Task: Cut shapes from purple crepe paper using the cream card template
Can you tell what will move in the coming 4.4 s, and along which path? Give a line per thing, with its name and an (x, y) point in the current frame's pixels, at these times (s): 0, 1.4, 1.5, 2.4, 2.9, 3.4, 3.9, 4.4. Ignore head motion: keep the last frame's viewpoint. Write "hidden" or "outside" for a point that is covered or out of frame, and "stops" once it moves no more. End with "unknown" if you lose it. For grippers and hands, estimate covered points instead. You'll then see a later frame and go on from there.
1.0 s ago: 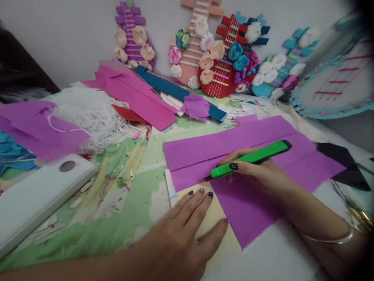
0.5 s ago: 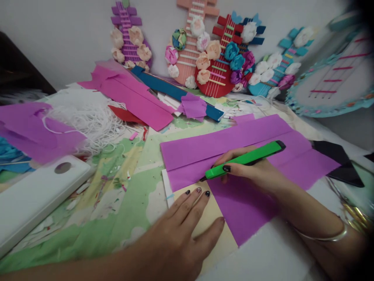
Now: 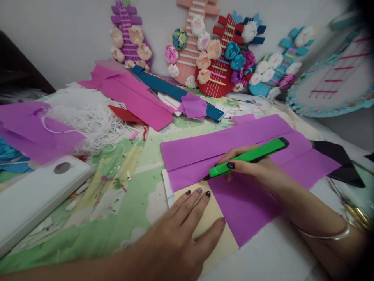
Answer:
green utility knife: (248, 157) (256, 155) (255, 155) (257, 155) (255, 156) (252, 157) stops

